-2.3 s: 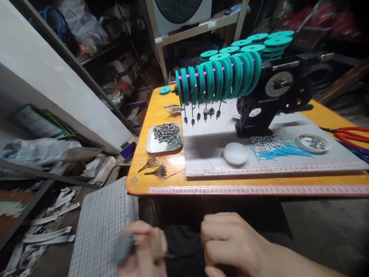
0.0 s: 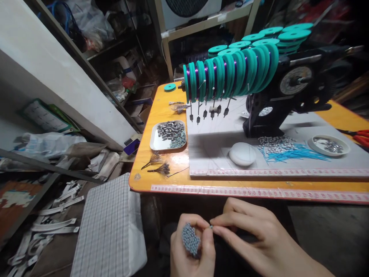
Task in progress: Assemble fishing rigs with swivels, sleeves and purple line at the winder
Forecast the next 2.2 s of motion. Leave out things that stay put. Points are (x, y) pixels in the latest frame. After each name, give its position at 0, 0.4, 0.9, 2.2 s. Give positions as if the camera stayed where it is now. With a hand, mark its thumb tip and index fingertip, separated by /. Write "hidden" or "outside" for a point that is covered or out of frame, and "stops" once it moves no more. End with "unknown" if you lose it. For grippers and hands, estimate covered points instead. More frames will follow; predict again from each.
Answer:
bundle of small blue-gray stopper beads: (190, 239) (193, 238) (192, 229) (114, 256)
left hand: (204, 223)/(203, 230) (209, 226)/(206, 235) (207, 222)/(209, 232) (149, 226)/(162, 219)
right hand: (219, 225)/(212, 231) (220, 225)/(212, 232) (221, 227)/(208, 223) (227, 241)/(238, 264)

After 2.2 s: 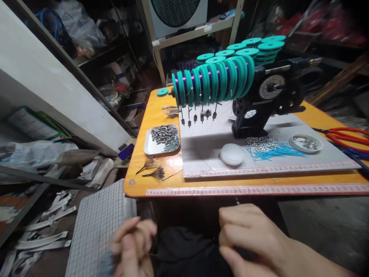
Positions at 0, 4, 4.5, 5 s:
bundle of small blue-gray stopper beads: (107, 262) (128, 224) (141, 176) (160, 200)
large bunch of dark sleeves on wires: (158, 173) (158, 173) (158, 174) (176, 184)
left hand: (143, 230)/(156, 222) (135, 200)/(147, 196) (132, 182)/(150, 164) (170, 192)/(169, 194)

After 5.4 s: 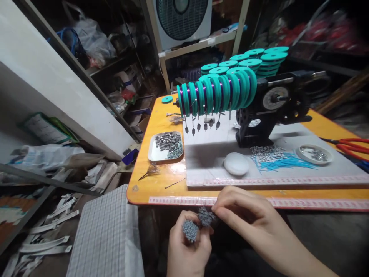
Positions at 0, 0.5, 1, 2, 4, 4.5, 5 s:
bundle of small blue-gray stopper beads: (190, 231) (191, 248) (175, 242) (167, 253) (145, 152) (156, 177) (173, 214)
large bunch of dark sleeves on wires: (206, 216) (201, 236) (183, 228) (175, 237) (166, 169) stops
left hand: (207, 225)/(202, 229) (222, 237)/(209, 231) (201, 226)/(202, 232) (194, 234)/(197, 243) (152, 153)/(154, 152) (158, 144)/(155, 145) (201, 214)/(200, 204)
right hand: (216, 206)/(218, 221) (218, 217)/(228, 233) (226, 227)/(216, 229) (224, 243)/(212, 245) unknown

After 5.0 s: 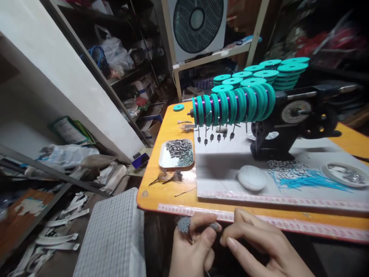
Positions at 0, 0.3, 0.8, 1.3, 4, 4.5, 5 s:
bundle of small blue-gray stopper beads: (183, 225) (184, 231) (183, 229) (189, 239) hidden (159, 178) (177, 233)
small bunch of dark sleeves on wires: (161, 178) (161, 178) (161, 178) (161, 178) (161, 178) (176, 199) (197, 228)
small gray cylindrical sinker sleeve: (214, 226) (217, 233) (213, 235) (224, 246) hidden hidden hidden
left hand: (213, 228)/(212, 218) (217, 236)/(214, 229) (211, 235)/(211, 234) (224, 248)/(219, 242) unknown
right hand: (229, 237)/(227, 251) (234, 244)/(240, 264) (240, 251)/(244, 268) (234, 253)/(249, 272) outside unknown

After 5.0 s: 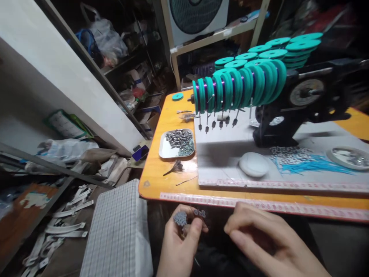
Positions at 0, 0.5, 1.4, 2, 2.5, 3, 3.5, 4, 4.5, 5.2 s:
bundle of small blue-gray stopper beads: (180, 219) (202, 237) (196, 238) (196, 235) (199, 237) (203, 242) (202, 242) (197, 242) (194, 240) (189, 234)
small bunch of dark sleeves on wires: (199, 214) (223, 241) (213, 243) (212, 241) (216, 238) (219, 257) (217, 256) (212, 255) (207, 252) (201, 243)
left hand: (202, 215)/(199, 222) (238, 243)/(228, 244) (229, 237)/(224, 241) (224, 232)/(222, 237) (227, 235)/(226, 243) (235, 246)/(230, 256) (234, 246)/(227, 255) (229, 245)/(223, 254) (225, 244)/(221, 250) (225, 245)/(214, 255)
right hand: (229, 231)/(230, 237) (228, 220)/(230, 232) (243, 236)/(238, 241) (243, 246)/(240, 252) (245, 245)/(240, 244) (251, 245)/(237, 241) (251, 244)/(239, 246) (245, 243)/(232, 246) (240, 247)/(229, 252) (240, 259)/(240, 272)

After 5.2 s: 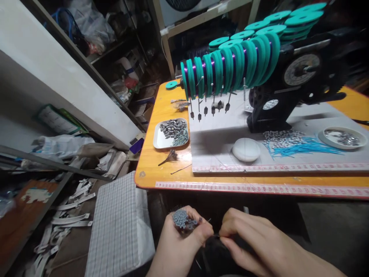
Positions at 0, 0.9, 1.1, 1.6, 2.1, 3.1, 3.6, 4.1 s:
bundle of small blue-gray stopper beads: (180, 218) (161, 153) (155, 156) (202, 198) (213, 212) (213, 217) (206, 212) (200, 207)
small bunch of dark sleeves on wires: (191, 225) (171, 156) (172, 158) (173, 163) stops
left hand: (213, 225)/(203, 234) (165, 156)/(161, 147) (164, 161)/(168, 158) (210, 200)/(220, 214) (217, 215)/(235, 213) (220, 217)/(225, 216) unknown
right hand: (227, 236)/(227, 247) (217, 211)/(214, 220) (217, 203)/(214, 211) (214, 199)/(205, 202) (218, 206)/(218, 216) (226, 209)/(223, 217) (228, 219)/(221, 220) (229, 215)/(220, 218)

